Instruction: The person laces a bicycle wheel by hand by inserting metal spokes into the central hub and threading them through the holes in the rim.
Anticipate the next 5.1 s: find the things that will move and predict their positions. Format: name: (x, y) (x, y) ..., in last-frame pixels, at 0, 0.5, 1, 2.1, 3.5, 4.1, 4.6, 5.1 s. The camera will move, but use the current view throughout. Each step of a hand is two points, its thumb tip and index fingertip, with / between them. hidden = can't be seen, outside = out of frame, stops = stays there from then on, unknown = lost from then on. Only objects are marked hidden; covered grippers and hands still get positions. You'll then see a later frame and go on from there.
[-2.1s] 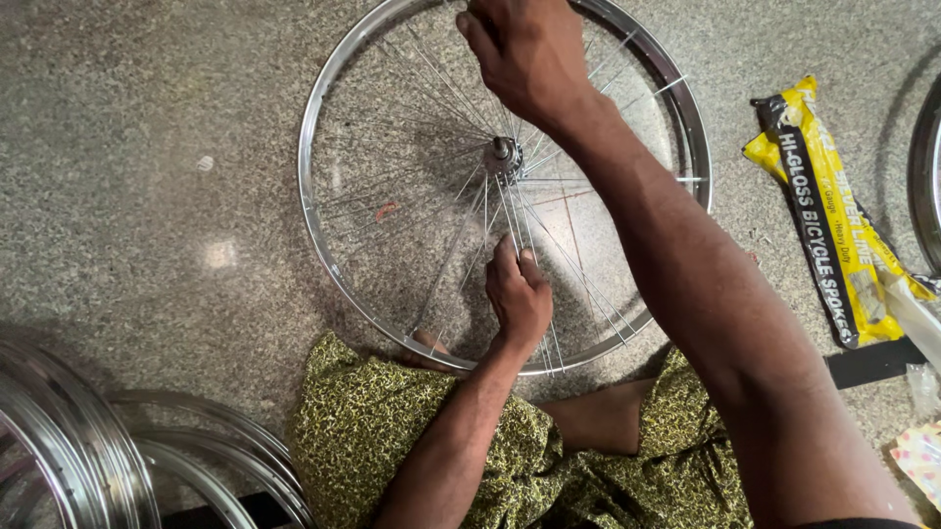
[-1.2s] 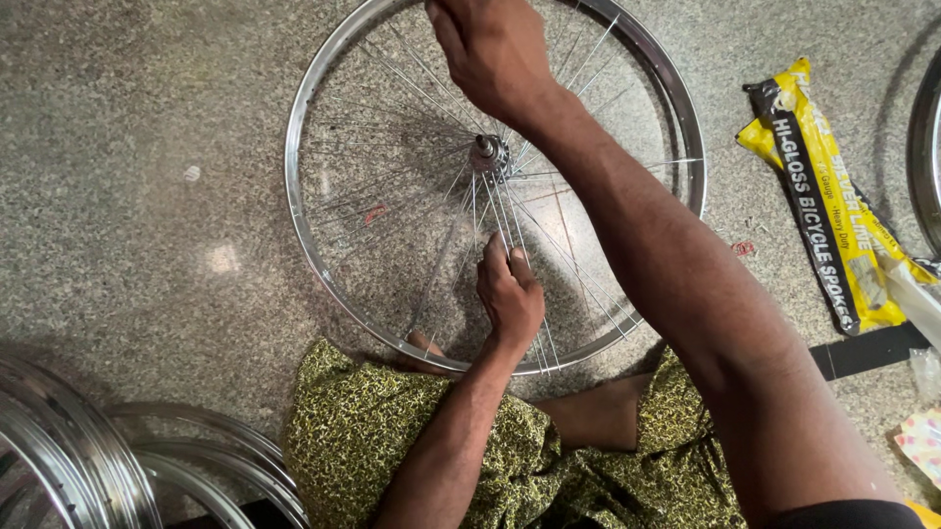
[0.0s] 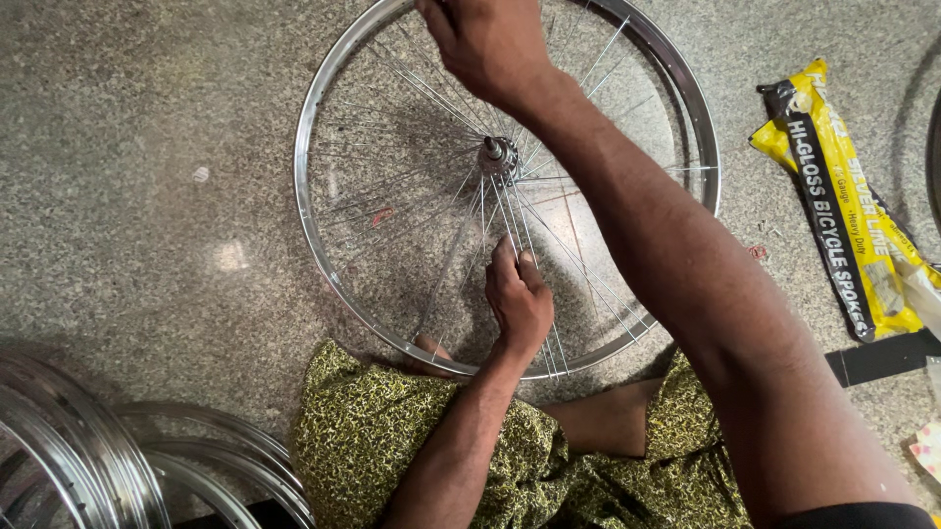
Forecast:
left hand: (526, 257)/(510, 235) (525, 258)/(507, 236) (527, 271)/(518, 254) (527, 268)/(515, 245) (525, 267)/(505, 244) (527, 265)/(509, 243) stops

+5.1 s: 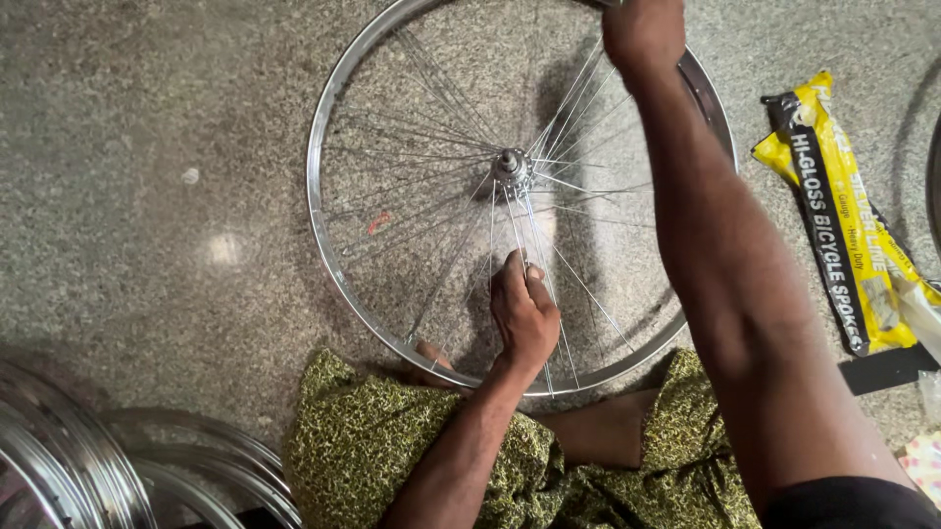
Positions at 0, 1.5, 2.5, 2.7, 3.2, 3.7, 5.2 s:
chrome bicycle wheel with hub and spokes: (515, 175) (516, 169) (512, 163) (510, 166) (511, 167) (505, 176) (450, 172)
left hand: (534, 273)/(519, 249) (535, 267)/(521, 246) (533, 264)/(517, 240) (532, 264)/(519, 241) (534, 254)/(530, 247) (581, 235)/(584, 226) (543, 321)/(537, 319)
right hand: outside (560, 190)/(544, 190) (527, 137)/(535, 148) (528, 135)/(527, 143) (702, 310)/(684, 305) (614, 301)/(601, 306) (635, 313)/(626, 294)

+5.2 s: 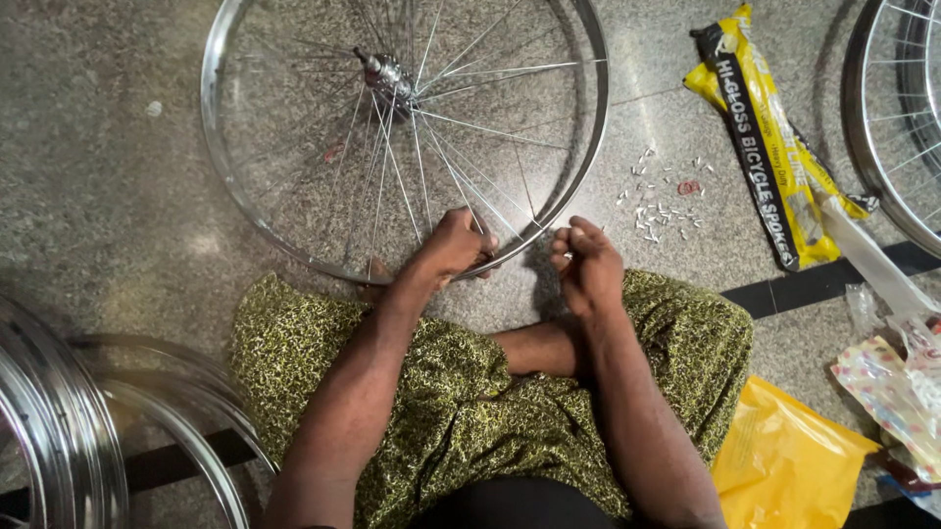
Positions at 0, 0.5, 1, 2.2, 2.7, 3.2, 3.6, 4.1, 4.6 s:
left hand: (491, 237)/(485, 238) (501, 240)/(493, 238) (501, 240)/(489, 237) (507, 228)/(508, 201) (505, 226)/(501, 230) (504, 234)/(495, 239) stops
right hand: (577, 230)/(571, 217) (569, 220)/(562, 216) (568, 219)/(562, 214) (558, 228)/(550, 225) (522, 268)/(519, 259) (515, 263)/(519, 255) (515, 262)/(518, 254) (523, 266)/(526, 246) (531, 252)/(506, 248)

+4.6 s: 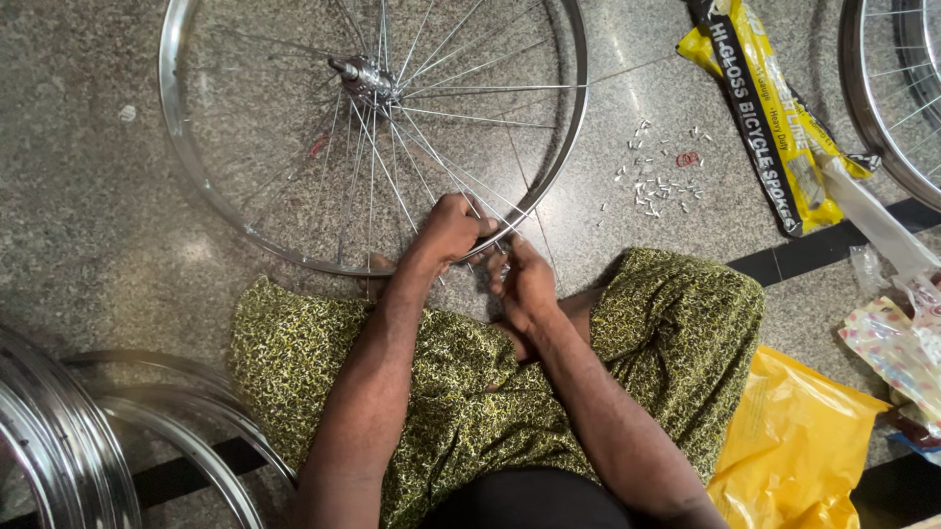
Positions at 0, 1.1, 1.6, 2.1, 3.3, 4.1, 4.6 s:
left hand: (491, 223)/(484, 229) (455, 229)/(440, 214) (480, 232)/(478, 236) (489, 225)/(485, 229) (491, 225)/(482, 226) (490, 236)/(482, 252) (489, 233)/(487, 243)
right hand: (521, 240)/(495, 238) (532, 235)/(527, 222) (527, 233)/(523, 224) (530, 229)/(526, 221) (506, 248)/(518, 246) (503, 245)/(511, 241) (501, 248)/(509, 241)

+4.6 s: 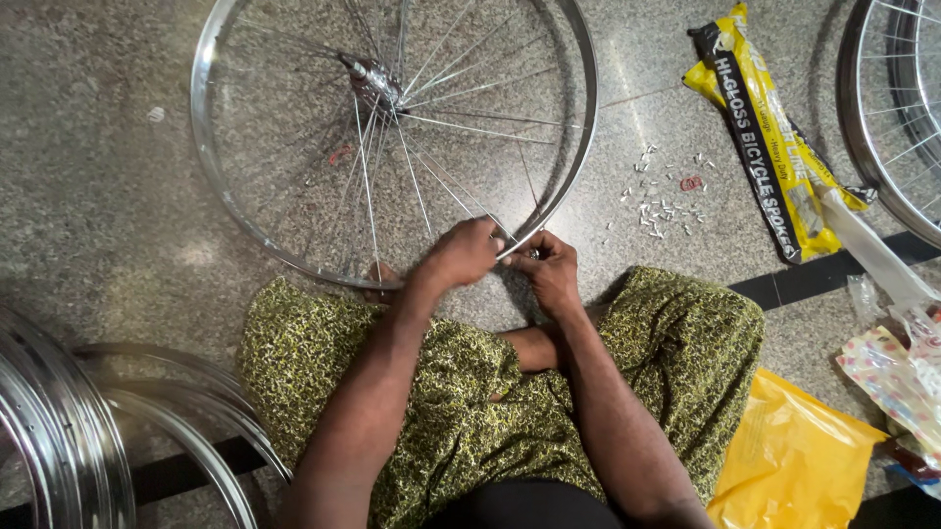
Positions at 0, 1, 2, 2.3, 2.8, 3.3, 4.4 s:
chrome bicycle wheel with hub and spokes: (385, 90) (383, 87) (386, 92) (388, 98) (384, 92) (385, 101) (401, 108)
left hand: (499, 243)/(497, 253) (496, 243)/(489, 253) (430, 162)/(435, 171) (447, 169)/(436, 166) (451, 178)/(434, 164) (450, 147)/(464, 158) (504, 252)/(497, 246)
right hand: (510, 258)/(518, 252) (510, 259)/(516, 251) (448, 139)/(437, 141) (422, 90)/(401, 91) (399, 72)/(403, 78) (521, 212)/(523, 227) (600, 239)/(596, 224)

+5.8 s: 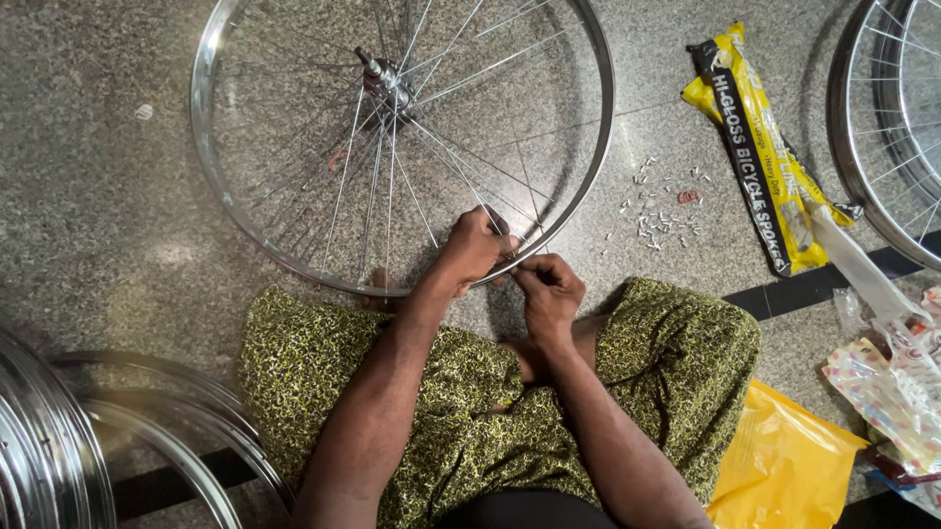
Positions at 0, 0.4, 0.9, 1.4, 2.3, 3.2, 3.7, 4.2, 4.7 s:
left hand: (513, 239)/(506, 235) (509, 242)/(503, 238) (503, 233)/(500, 226) (509, 239)/(502, 253) (519, 247)/(510, 253) (518, 247)/(512, 257) (517, 247)/(508, 258) (527, 249)/(521, 251) (525, 247)/(512, 262)

